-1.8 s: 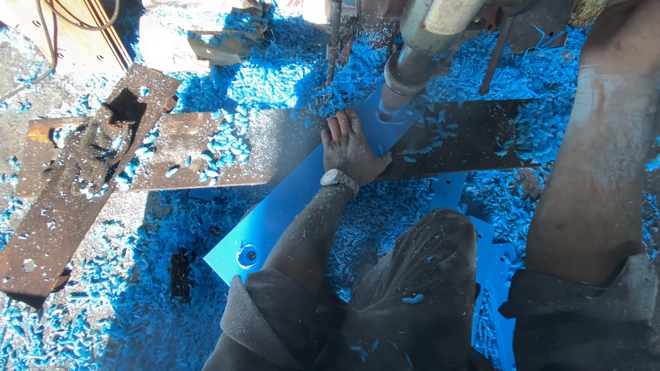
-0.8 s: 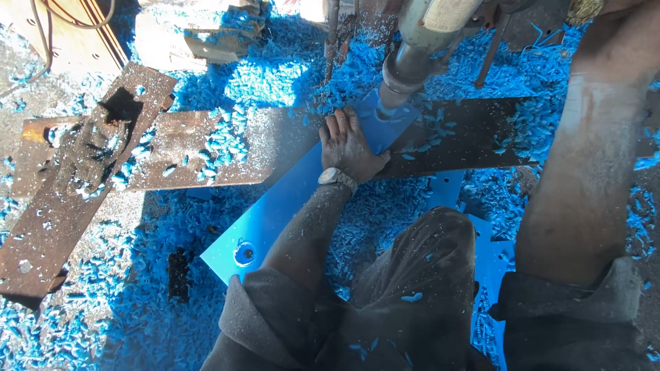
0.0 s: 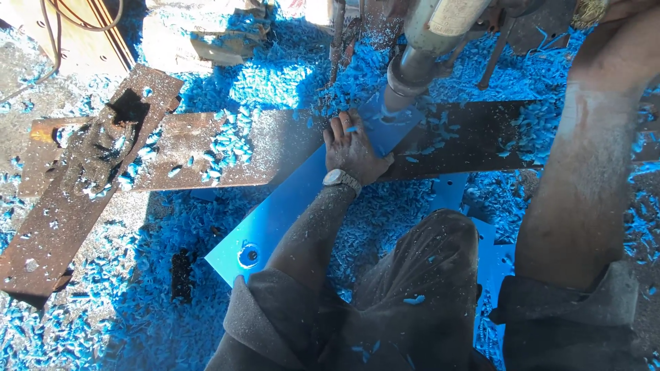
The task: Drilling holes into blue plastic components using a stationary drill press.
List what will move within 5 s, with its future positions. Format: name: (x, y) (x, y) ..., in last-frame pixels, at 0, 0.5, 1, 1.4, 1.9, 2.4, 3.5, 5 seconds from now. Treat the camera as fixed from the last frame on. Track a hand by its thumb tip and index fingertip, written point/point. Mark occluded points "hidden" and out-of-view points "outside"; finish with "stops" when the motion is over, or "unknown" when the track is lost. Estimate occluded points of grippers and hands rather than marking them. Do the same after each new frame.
right hand: outside/(637, 16) outside/(639, 12) outside/(642, 9) outside/(640, 27) outside/(631, 29) outside/(634, 35) outside/(637, 35) outside/(635, 41)

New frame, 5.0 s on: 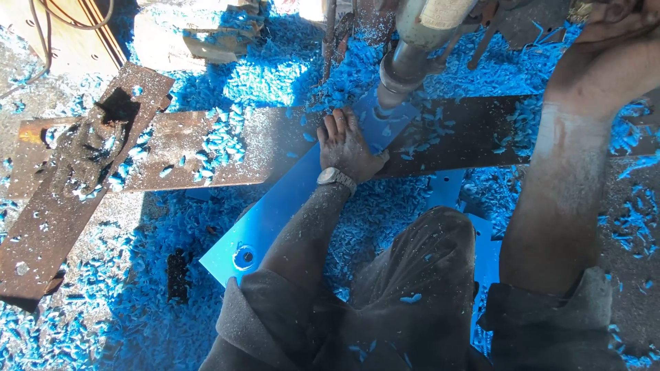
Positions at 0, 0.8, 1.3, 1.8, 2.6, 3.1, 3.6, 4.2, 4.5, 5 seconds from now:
spoked metal drill press feed handle: (505, 12) (512, 12) (512, 12) (514, 9) (510, 21) (511, 15) (514, 13) (516, 7) (514, 10) (535, 15)
right hand: outside/(631, 40) outside/(630, 46) outside/(625, 62) outside/(627, 54) outside/(625, 65) outside/(617, 66) outside/(615, 63) outside/(628, 65) outside/(624, 65) outside

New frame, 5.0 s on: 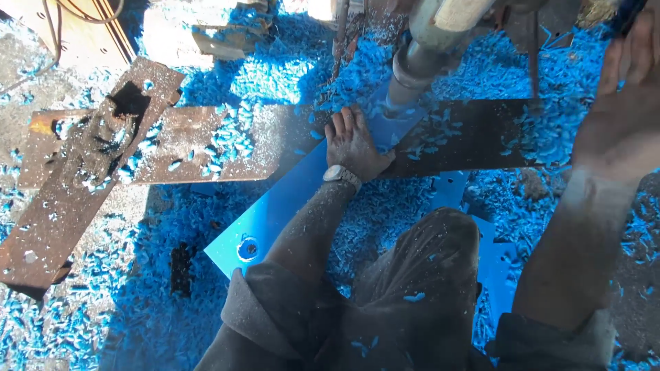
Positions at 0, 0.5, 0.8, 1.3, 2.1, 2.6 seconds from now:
long blue plastic plate with holes: (309, 182) (304, 211) (305, 246) (318, 280) (336, 278) (334, 276)
spoked metal drill press feed handle: (532, 21) (517, 104) stops
left hand: (390, 158)/(350, 109) (387, 183)/(348, 132) (386, 227)/(356, 168) (406, 267)/(386, 206) (413, 266)/(405, 211) (416, 276)/(401, 211)
right hand: outside (429, 189)/(432, 179) (386, 181)/(397, 178) (421, 223)/(428, 224) (417, 253)/(423, 243) (451, 251)/(442, 235)

